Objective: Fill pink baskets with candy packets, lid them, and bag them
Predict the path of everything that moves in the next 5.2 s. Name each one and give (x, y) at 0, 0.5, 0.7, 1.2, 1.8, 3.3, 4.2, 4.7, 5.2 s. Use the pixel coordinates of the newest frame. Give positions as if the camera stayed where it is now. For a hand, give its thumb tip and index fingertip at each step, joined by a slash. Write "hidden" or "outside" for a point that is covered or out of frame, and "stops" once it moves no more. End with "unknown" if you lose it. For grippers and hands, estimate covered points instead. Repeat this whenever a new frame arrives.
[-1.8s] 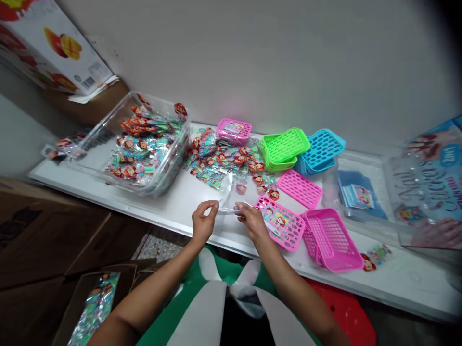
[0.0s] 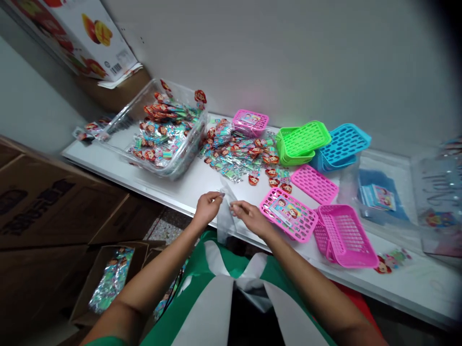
clear plastic bag: (226, 209) (228, 208) (232, 204) (231, 218) (232, 218) (231, 202) (238, 194) (234, 195) (229, 190)
left hand: (222, 197)/(226, 198) (231, 207)/(232, 201) (232, 208)/(235, 203) (232, 208)/(236, 205) (228, 201)/(229, 203) (231, 203)/(224, 183) (212, 204)/(218, 176) (212, 188)/(211, 175) (205, 187)/(192, 163)
right hand: (234, 209)/(228, 207) (235, 201)/(230, 203) (235, 205)/(235, 206) (234, 209)/(236, 210) (240, 208)/(249, 212) (238, 218)/(238, 206) (263, 203)/(262, 197) (253, 208)/(255, 197) (265, 204)/(267, 195)

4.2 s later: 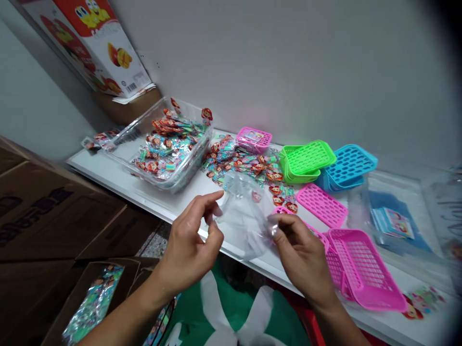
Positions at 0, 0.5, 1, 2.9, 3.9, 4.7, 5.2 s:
clear plastic bag: (244, 215) (240, 215) (235, 211) (219, 216) (228, 209) (231, 212) (233, 211)
lidded pink basket with picture label: (307, 234) (307, 234) (307, 234) (307, 234) (295, 235) (298, 238) (300, 241)
left hand: (215, 226)/(224, 195) (215, 207)/(215, 192) (209, 206)/(197, 180) (240, 244)/(234, 228) (209, 214)/(207, 209) (228, 219)/(223, 217) (234, 216)/(230, 218)
right hand: (272, 227)/(270, 220) (260, 232)/(262, 219) (274, 228)/(275, 217) (228, 224)/(231, 208) (294, 224)/(296, 217) (293, 217)/(287, 222) (296, 224)/(288, 221)

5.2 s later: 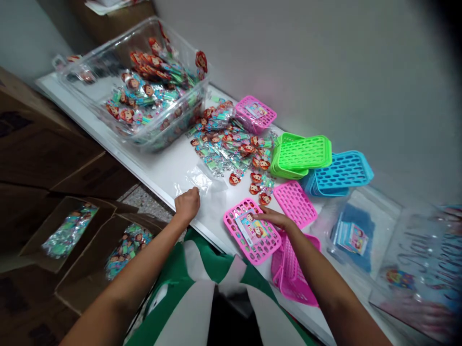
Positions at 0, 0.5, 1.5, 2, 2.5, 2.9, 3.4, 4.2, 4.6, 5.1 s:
clear plastic bag: (200, 187) (197, 187) (193, 183) (193, 187) (191, 182) (193, 185) (199, 187) (204, 194) (210, 196) (213, 198)
lidded pink basket with picture label: (252, 232) (251, 235) (258, 238) (239, 227) (235, 225) (237, 225) (239, 222) (238, 222) (236, 224) (235, 224)
left hand: (198, 192)/(196, 193) (182, 177)/(180, 178) (208, 193)/(206, 195) (211, 200)/(211, 202) (216, 196)/(214, 202) (219, 205)/(217, 208) (222, 206)/(221, 209) (234, 228)/(231, 221) (219, 223)/(212, 217) (225, 224)/(222, 222)
right hand: (255, 216)/(251, 210) (253, 217)/(248, 212) (265, 224)/(252, 211) (243, 218)/(233, 201) (234, 214)/(234, 203) (235, 211)/(234, 199) (236, 207)/(235, 207) (242, 207)/(239, 196) (246, 212)/(241, 205) (246, 212)/(244, 205)

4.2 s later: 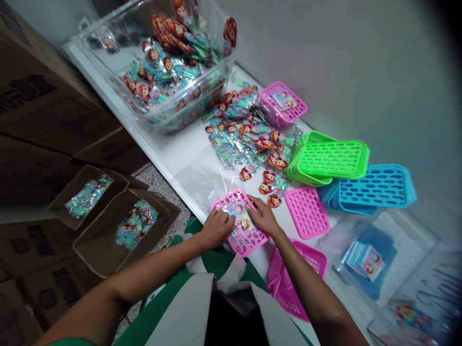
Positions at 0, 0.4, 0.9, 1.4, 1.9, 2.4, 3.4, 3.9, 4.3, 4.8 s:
clear plastic bag: (211, 186) (216, 189) (219, 191) (223, 190) (224, 189) (226, 187) (232, 204) (237, 202) (237, 191) (234, 195)
lidded pink basket with picture label: (241, 222) (240, 223) (238, 223) (235, 223) (235, 224) (225, 218) (225, 236) (231, 227) (236, 206) (233, 207)
left hand: (236, 227)/(234, 219) (221, 219)/(216, 211) (227, 221)/(224, 218) (224, 217)/(222, 212) (229, 224)/(230, 219) (216, 214)/(220, 208) (213, 235)/(222, 223) (222, 234)/(227, 225) (228, 213)/(227, 204) (222, 214)/(226, 208)
right hand: (248, 207)/(247, 195) (252, 213)/(248, 204) (252, 213)/(251, 204) (255, 214)/(251, 203) (254, 220)/(250, 209) (242, 226)/(249, 207) (260, 231)/(237, 222) (252, 227)/(238, 219) (251, 207)/(244, 200) (232, 239)/(255, 211)

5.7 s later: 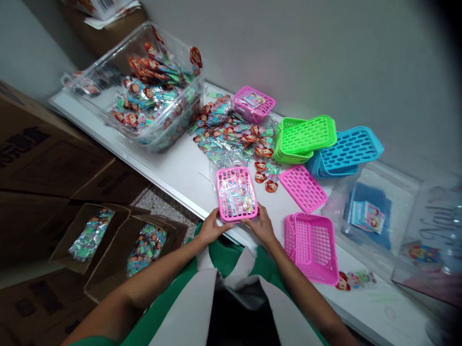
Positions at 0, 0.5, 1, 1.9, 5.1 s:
left hand: (231, 226)/(224, 208) (231, 206)/(228, 203) (235, 210)/(228, 203) (233, 203)/(229, 199) (222, 183)/(231, 184)
right hand: (244, 219)/(255, 200) (245, 212)/(249, 203) (245, 210)/(251, 201) (247, 199)/(249, 191) (252, 177)/(239, 188)

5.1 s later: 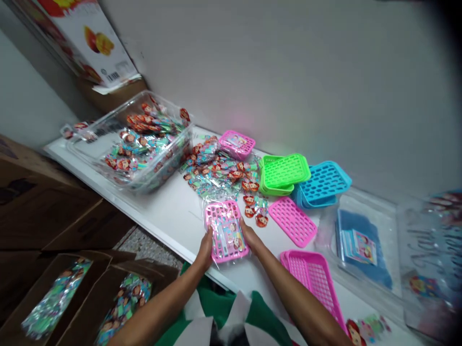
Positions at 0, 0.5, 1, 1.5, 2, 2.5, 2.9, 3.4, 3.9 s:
clear plastic bag: (225, 227) (235, 138) (237, 129) (235, 129) (233, 126) (238, 129) stops
lidded pink basket with picture label: (227, 232) (238, 141) (239, 130) (237, 131) (235, 127) (240, 130) stops
empty pink basket: (314, 290) (314, 290) (314, 290) (314, 290) (314, 290) (314, 290) (311, 287) (247, 248) (254, 247)
left hand: (212, 224)/(222, 224) (223, 141)/(233, 142) (226, 133)/(222, 139) (238, 138)/(233, 141) (230, 140)/(226, 142) (214, 212)/(212, 213) (234, 247)/(230, 247) (236, 238)/(230, 242) (243, 238)/(235, 239)
right hand: (241, 216)/(230, 227) (250, 124)/(241, 139) (246, 119)/(244, 131) (241, 121)/(242, 128) (248, 114)/(249, 121) (340, 228)/(336, 228) (329, 296)/(327, 293) (264, 245)/(262, 241) (241, 245)/(239, 247)

